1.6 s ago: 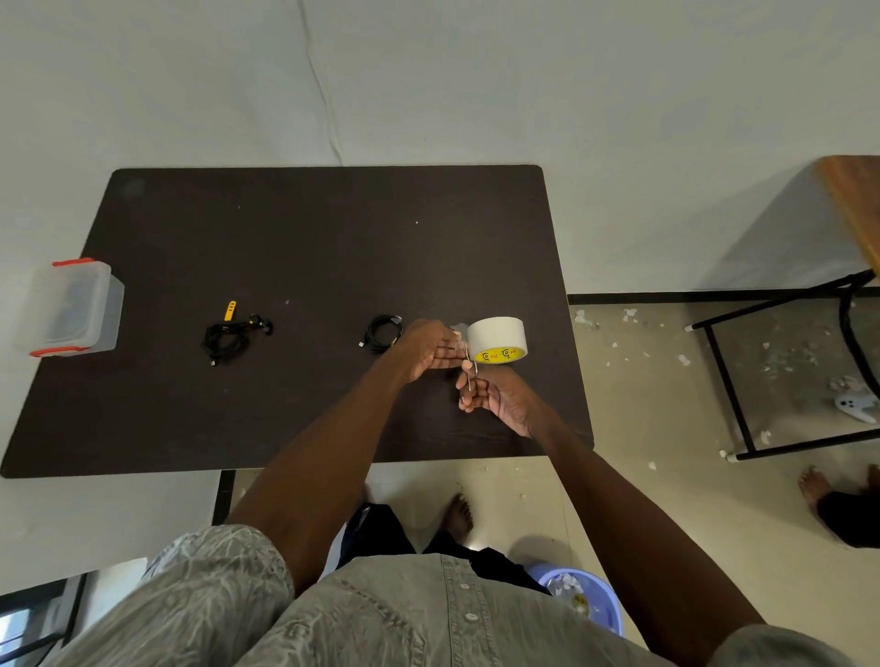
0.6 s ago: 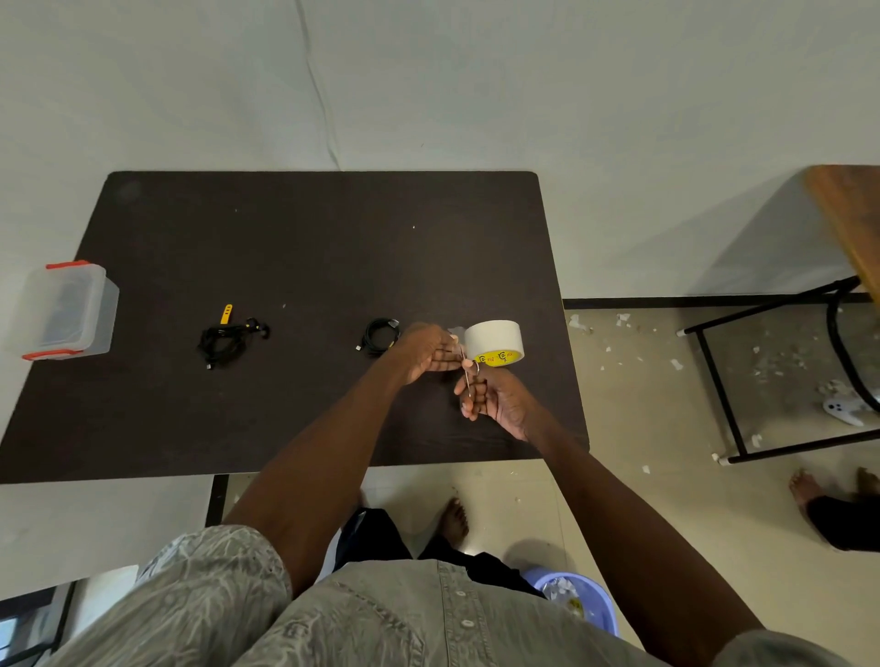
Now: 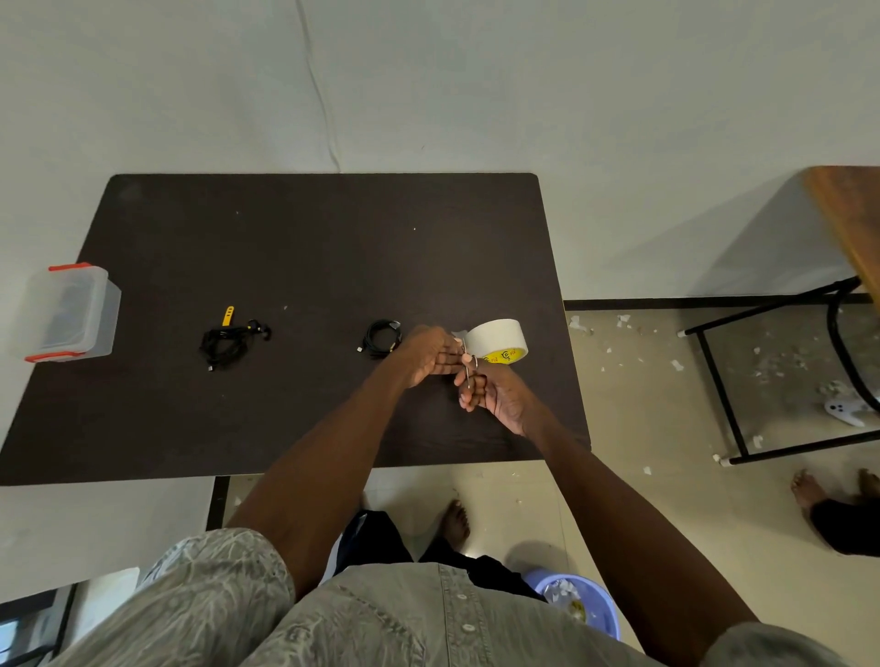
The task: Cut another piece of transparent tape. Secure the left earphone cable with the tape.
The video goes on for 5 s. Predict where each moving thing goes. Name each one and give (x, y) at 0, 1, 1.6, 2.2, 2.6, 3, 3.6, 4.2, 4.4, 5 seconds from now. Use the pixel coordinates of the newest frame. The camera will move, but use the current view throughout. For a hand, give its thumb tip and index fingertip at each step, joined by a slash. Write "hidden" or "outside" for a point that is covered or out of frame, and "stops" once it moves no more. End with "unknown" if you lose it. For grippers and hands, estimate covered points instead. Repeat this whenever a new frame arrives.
roll of transparent tape with yellow core: (496, 341) (498, 341) (497, 339) (495, 338) (498, 340) (497, 342) (498, 341) (500, 362) stops
small metal scissors: (469, 370) (469, 364) (469, 357) (469, 364) (481, 406) (480, 406) (487, 415) stops
small piece of transparent tape: hidden hidden hidden hidden hidden hidden (445, 337) (426, 338) (424, 338) (346, 332)
left hand: (456, 348)/(464, 349) (457, 350)/(465, 349) (456, 348)/(462, 347) (450, 349)/(459, 346) (454, 346)/(458, 343) (453, 351)/(453, 346) (446, 350)/(449, 344) (427, 346)/(440, 348) (419, 347)/(432, 351) (337, 338)/(351, 343)
right hand: (463, 358)/(456, 381) (462, 354)/(457, 377) (461, 362)/(459, 369) (465, 377)/(462, 382) (487, 422)/(494, 409) (489, 420)/(491, 404) (529, 344)/(524, 328) (514, 337)/(518, 347) (435, 323)/(438, 341) (346, 329)/(347, 330)

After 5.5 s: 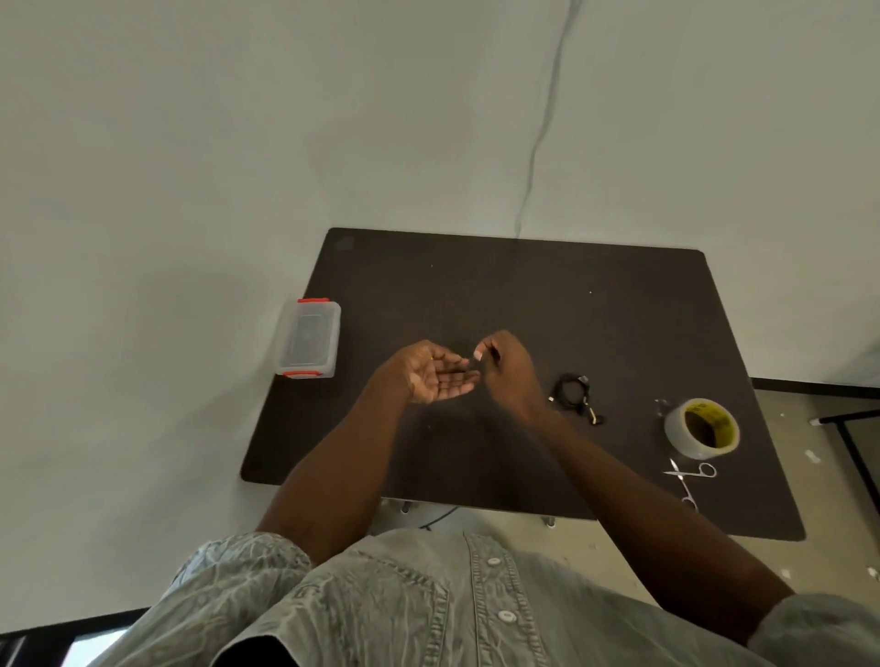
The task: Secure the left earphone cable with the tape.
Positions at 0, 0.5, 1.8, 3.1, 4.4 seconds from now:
coiled black earphones with yellow tag: (432, 378) (432, 378) (437, 339) (446, 315) (452, 316)
small piece of transparent tape: (476, 360) (447, 349) (439, 323) (444, 292) (452, 289)
left hand: (457, 369)/(468, 371) (414, 369)/(405, 370) (432, 318)/(428, 319) (444, 298)/(444, 295) (446, 294)/(442, 280)
right hand: (491, 357)/(482, 360) (458, 346)/(454, 349) (446, 326)/(451, 324) (453, 299)/(460, 294) (459, 290)/(473, 283)

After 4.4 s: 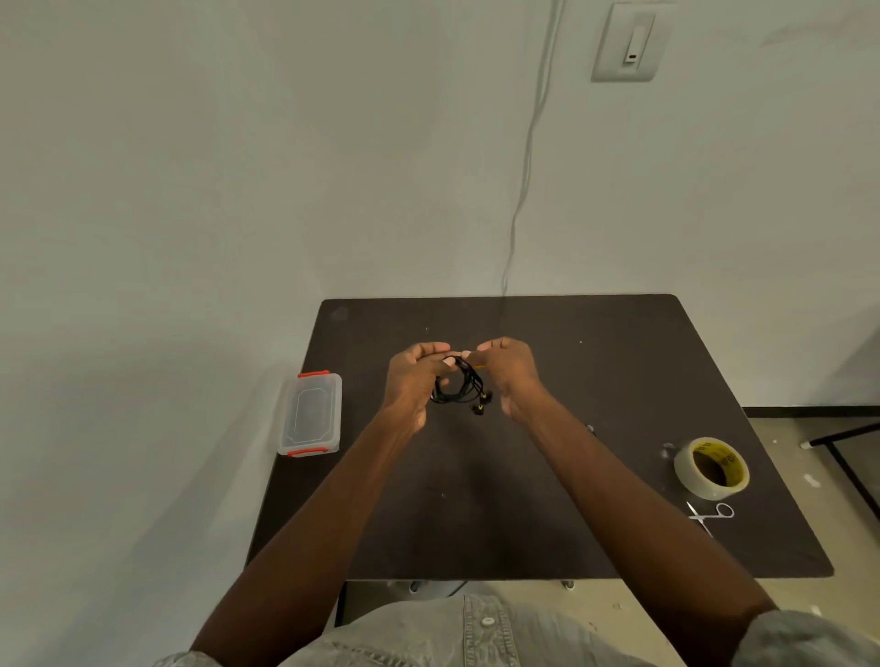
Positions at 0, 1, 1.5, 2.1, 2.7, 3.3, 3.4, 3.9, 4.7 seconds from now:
coiled black earphones with yellow tag: (459, 382) (459, 390) (461, 389) (457, 391) (455, 375) (458, 372) (458, 373) (460, 371) (473, 367)
right hand: (467, 358)/(481, 351) (468, 363)/(465, 368) (479, 361)/(473, 365) (465, 375)/(463, 369) (463, 369)/(458, 355) (471, 346)/(467, 345) (461, 348)/(460, 348) (465, 364)/(469, 352) (489, 358)/(484, 347)

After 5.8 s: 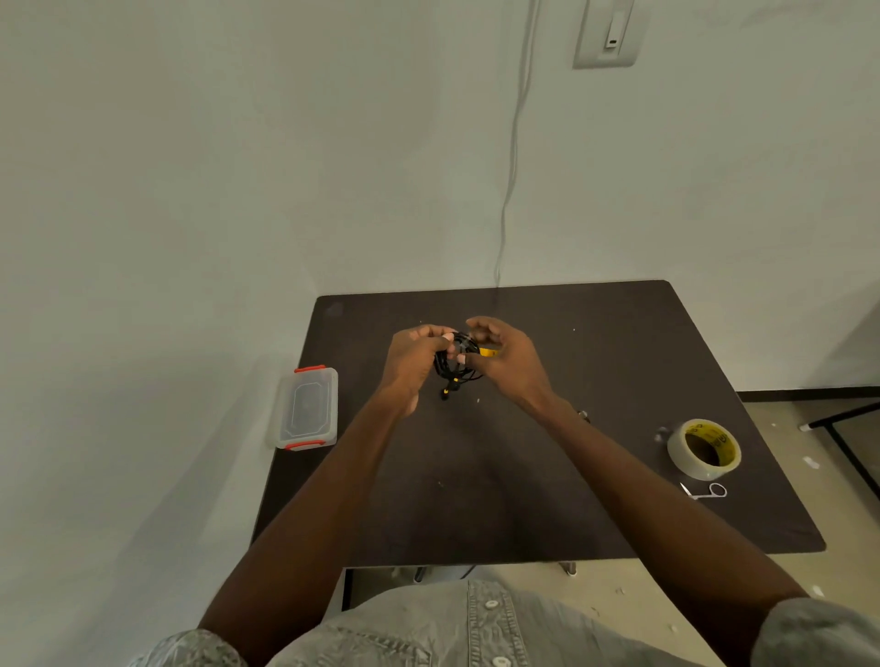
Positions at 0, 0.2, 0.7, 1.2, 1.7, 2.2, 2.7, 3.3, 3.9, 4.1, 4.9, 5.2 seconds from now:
coiled black earphones with yellow tag: (459, 362) (462, 364) (466, 364) (460, 366) (461, 360) (462, 363) (463, 359) (461, 355) (465, 346) stops
small piece of transparent tape: (463, 344) (465, 343) (466, 342) (461, 343) (462, 340) (460, 339) (463, 338) (468, 336) (469, 325) stops
right hand: (456, 357)/(467, 327) (461, 357)/(469, 335) (474, 345)/(474, 343) (480, 341)/(474, 340) (476, 340)/(476, 342) (466, 343)/(472, 344) (480, 327)/(478, 324) (466, 346)/(477, 337) (467, 340)/(476, 329) (467, 340)/(477, 330) (464, 335)/(476, 330) (464, 333)/(475, 329)

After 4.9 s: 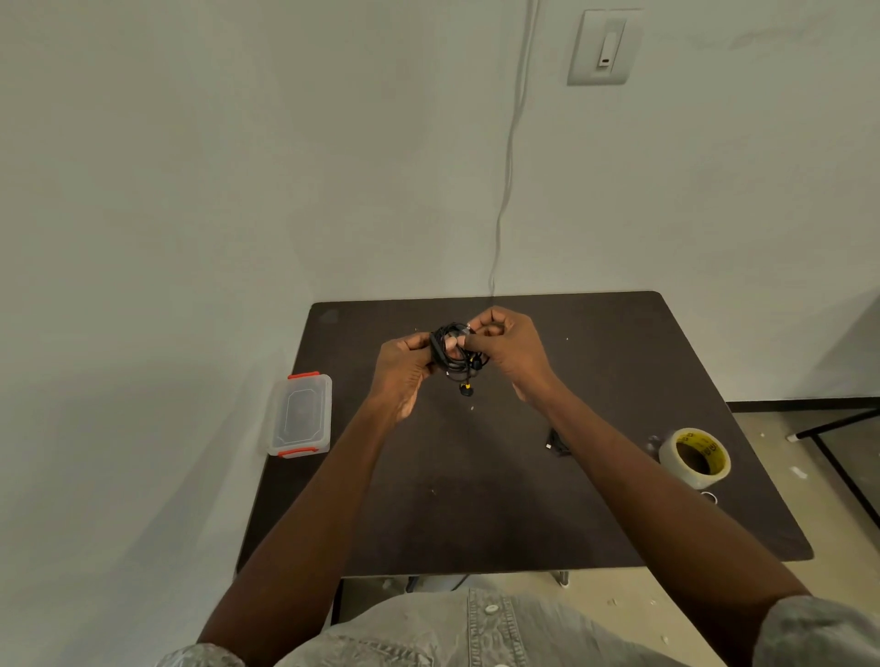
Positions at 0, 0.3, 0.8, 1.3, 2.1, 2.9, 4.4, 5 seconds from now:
coiled black earphones with yellow tag: (458, 351) (458, 350) (458, 351) (456, 354) (466, 354) (467, 373) (477, 368) (473, 367)
small piece of transparent tape: (462, 330) (461, 330) (459, 328) (442, 331) (436, 331) (439, 333) (444, 342) (438, 330)
left hand: (451, 343)/(454, 338) (449, 341)/(453, 336) (443, 349)/(449, 341) (436, 343)/(442, 334) (416, 340)/(422, 335) (412, 341)/(423, 326) (433, 343)/(437, 349) (424, 325)/(427, 328)
right hand: (459, 342)/(470, 337) (458, 340)/(469, 336) (459, 342)/(468, 334) (457, 341)/(457, 331) (459, 345)/(453, 334) (452, 324)/(444, 348) (452, 345)/(455, 349) (463, 364)/(459, 341)

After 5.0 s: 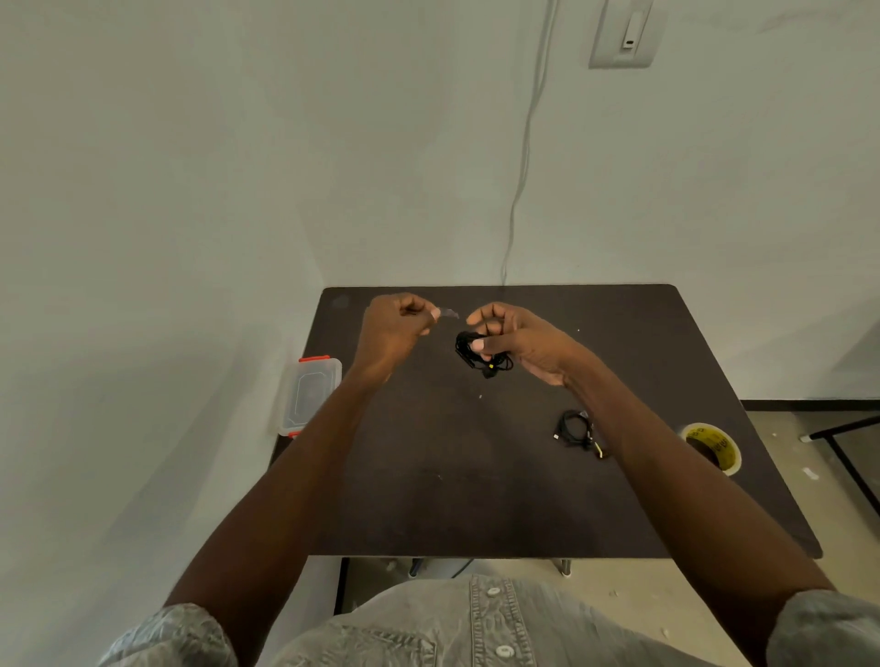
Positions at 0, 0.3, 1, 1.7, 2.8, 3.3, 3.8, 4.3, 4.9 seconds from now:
coiled black earphones with yellow tag: (483, 353) (479, 350) (474, 354) (475, 354) (464, 351) (465, 351) (463, 351) (450, 351) (455, 353)
small piece of transparent tape: (448, 315) (461, 327) (457, 330) (452, 337) (438, 327) (444, 333) (446, 332) (432, 332) (437, 337)
left hand: (435, 310)/(437, 313) (460, 331)/(460, 330) (448, 331)/(445, 333) (448, 338)/(450, 341) (422, 327)/(426, 329) (438, 334)/(438, 339) (442, 336)/(439, 328) (433, 333)/(437, 330) (430, 341)/(432, 323)
right hand: (473, 350)/(469, 327) (473, 343)/(471, 322) (468, 346)/(466, 327) (466, 347)/(471, 337) (455, 338)/(460, 333) (456, 337)/(461, 333) (457, 337)/(461, 331) (445, 345)/(450, 333) (446, 343)/(459, 335)

